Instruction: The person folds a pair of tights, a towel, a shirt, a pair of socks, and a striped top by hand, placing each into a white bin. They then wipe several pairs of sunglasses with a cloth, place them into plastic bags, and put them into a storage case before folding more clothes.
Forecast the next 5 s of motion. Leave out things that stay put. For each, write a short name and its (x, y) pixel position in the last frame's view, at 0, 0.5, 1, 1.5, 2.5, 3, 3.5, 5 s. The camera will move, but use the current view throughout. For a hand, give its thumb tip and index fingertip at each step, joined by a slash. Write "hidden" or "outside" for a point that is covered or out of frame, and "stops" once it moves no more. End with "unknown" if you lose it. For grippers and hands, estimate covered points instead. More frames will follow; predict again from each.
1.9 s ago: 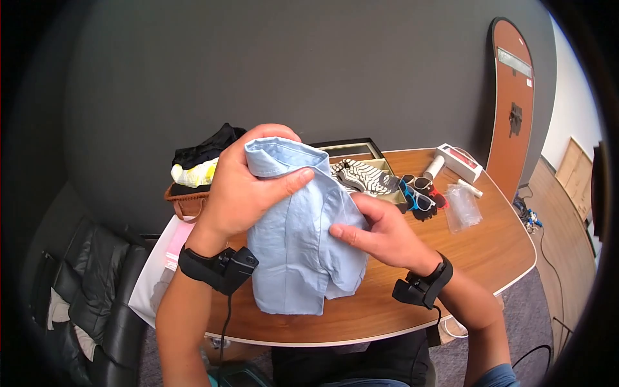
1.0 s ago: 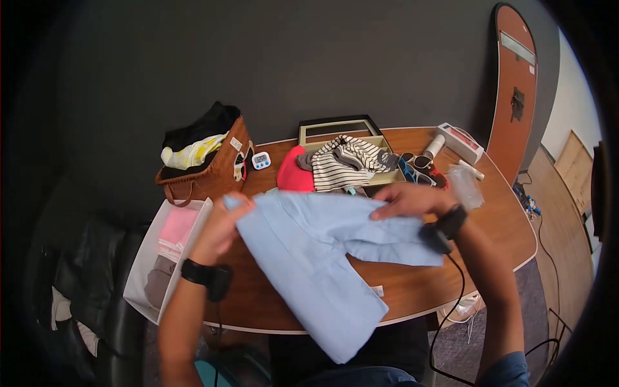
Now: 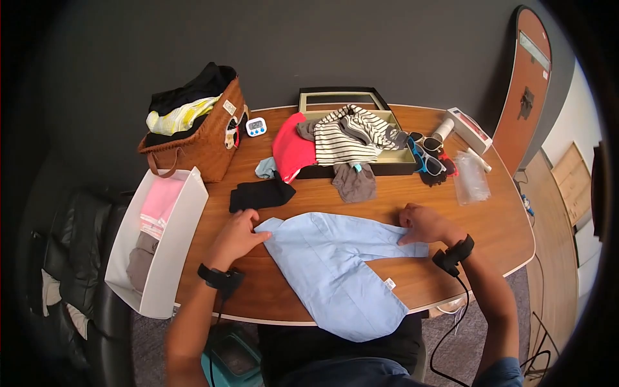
light blue collared shirt: (334, 261) (345, 267) (333, 271) (325, 280) (330, 280) (332, 288) (237, 284) (134, 270)
left hand: (270, 232)/(258, 227) (322, 250)/(323, 235) (289, 221)/(277, 205) (285, 221)/(280, 210) (319, 328)/(325, 325) (321, 316)/(318, 303) (239, 263)/(245, 257) (248, 213)/(252, 199)
right hand: (402, 245)/(404, 224) (408, 244)/(397, 230) (355, 331)/(358, 308) (322, 280)/(317, 263) (360, 273)/(356, 274) (345, 268)/(348, 255) (302, 268)/(298, 252) (299, 266)/(294, 262)

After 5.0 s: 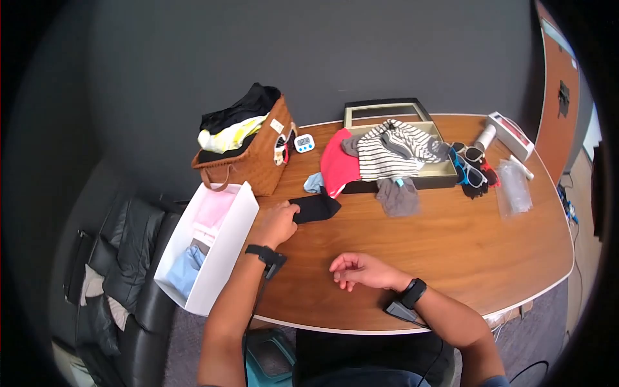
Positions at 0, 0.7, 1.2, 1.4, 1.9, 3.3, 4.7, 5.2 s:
black fabric sleeve: (314, 207) (331, 265) (340, 270) (346, 289) (345, 298) (386, 279) (386, 289) (364, 290)
left hand: (295, 225)/(299, 212) (333, 257)/(338, 241) (339, 254)/(346, 241) (339, 259)/(344, 245) (337, 284)/(341, 266) (310, 278)/(315, 278) (356, 298)/(354, 278) (364, 287)/(367, 266)
right hand: (338, 276)/(333, 272) (340, 263)/(341, 260) (353, 244)/(349, 254) (358, 236)/(354, 247) (354, 291)/(358, 281) (454, 265)/(450, 241) (416, 284)/(427, 277) (377, 290)/(374, 272)

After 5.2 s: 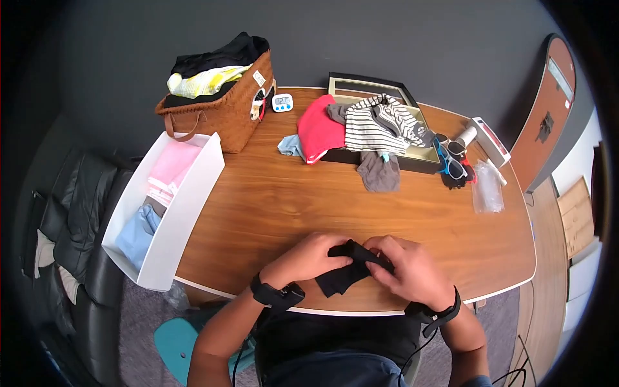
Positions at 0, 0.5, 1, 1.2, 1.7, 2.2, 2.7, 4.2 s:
black fabric sleeve: (348, 267) (339, 272) (309, 258) (198, 207) (164, 214) stops
striped top: (381, 124) (381, 124) (381, 124) (381, 124) (381, 124) (381, 124) (382, 126) (479, 173)
left hand: (349, 264)/(352, 241) (330, 251)/(343, 244) (294, 255)/(298, 220) (189, 211)/(186, 175) (154, 202)/(149, 194) (161, 208)/(160, 213) (270, 251)/(267, 246) (356, 210)/(354, 197)
right hand: (373, 268)/(372, 248) (355, 252)/(347, 228) (314, 256)/(310, 246) (306, 264)/(298, 255) (308, 267)/(300, 262) (313, 256)/(306, 249) (405, 151)/(407, 140) (565, 101)/(549, 89)

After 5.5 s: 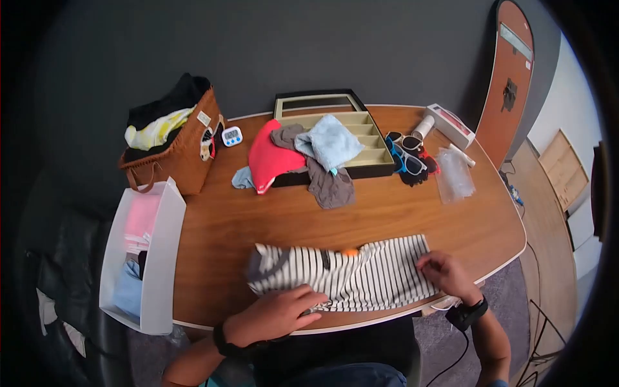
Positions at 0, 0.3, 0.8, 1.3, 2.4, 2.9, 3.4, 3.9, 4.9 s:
striped top: (348, 276) (349, 281) (346, 279) (341, 255) (343, 269) (346, 242) (345, 241) (342, 237) (349, 248)
left hand: (314, 320)/(317, 302) (302, 321)/(301, 306) (295, 303)/(297, 297) (286, 207)/(286, 195) (280, 319)/(287, 309) (284, 216)/(274, 220) (291, 223)/(273, 215) (296, 215)/(291, 201) (307, 239)/(309, 227)
right hand: (425, 269)/(422, 266) (416, 299)/(418, 281) (420, 289)/(419, 284) (418, 217)/(420, 210) (437, 299)/(431, 294) (414, 219)/(415, 207) (352, 261)/(349, 254) (338, 267)/(337, 258) (339, 226)/(330, 201)

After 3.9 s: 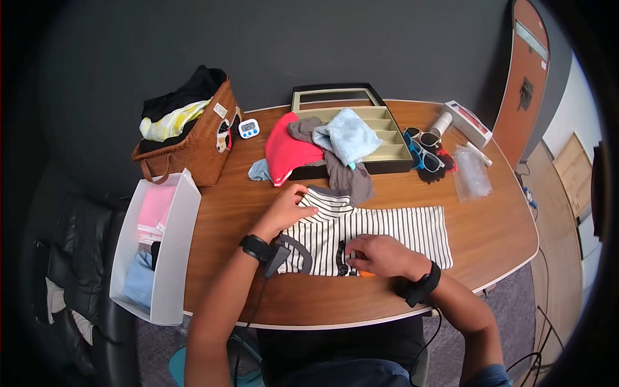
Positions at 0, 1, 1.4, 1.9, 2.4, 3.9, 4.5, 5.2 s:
striped top: (358, 232) (366, 244) (360, 243) (363, 241) (311, 232) (348, 275) (122, 260) (135, 274)
left hand: (313, 208)/(308, 195) (324, 233)/(326, 222) (293, 242)/(302, 230) (296, 234)/(300, 225) (254, 199)/(262, 195) (330, 243)/(337, 226) (87, 236)/(94, 226) (145, 290)/(137, 279)
right hand: (353, 263)/(352, 254) (356, 222)/(347, 195) (360, 222)/(351, 218) (331, 242)/(323, 229) (360, 237)/(354, 227) (358, 256)/(349, 230) (152, 277)/(144, 253) (256, 247)/(252, 229)

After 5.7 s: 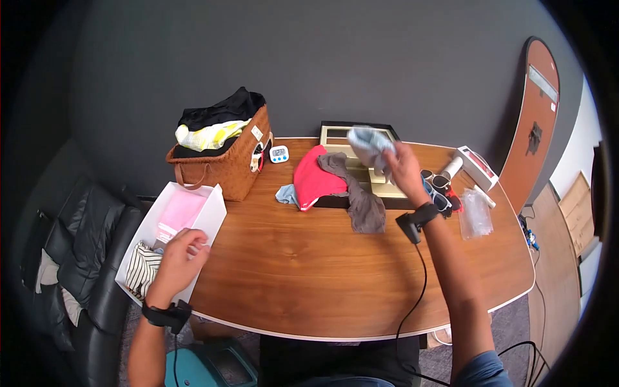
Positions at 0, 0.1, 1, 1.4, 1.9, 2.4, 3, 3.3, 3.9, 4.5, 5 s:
light blue towel: (370, 149) (380, 143) (351, 287) (347, 285) (346, 285) (346, 286) (348, 287) (348, 286) (348, 286) (348, 286) (327, 278)
left hand: (205, 249)/(203, 240) (236, 246)/(234, 237) (296, 266)/(306, 262) (303, 270)/(300, 253) (300, 271)/(299, 265) (300, 271)/(299, 265) (300, 271)/(299, 266) (299, 273)/(299, 267) (298, 272)/(298, 268) (299, 273)/(299, 268) (283, 257)/(285, 243)
right hand: (385, 153)/(387, 153) (396, 132)/(396, 133) (411, 252)/(399, 258) (397, 282)/(400, 255) (377, 303)/(376, 295) (364, 309)/(369, 294) (411, 308)/(410, 293) (405, 277)/(409, 257) (403, 267)/(404, 254) (413, 257)/(414, 249) (382, 275)/(381, 264)

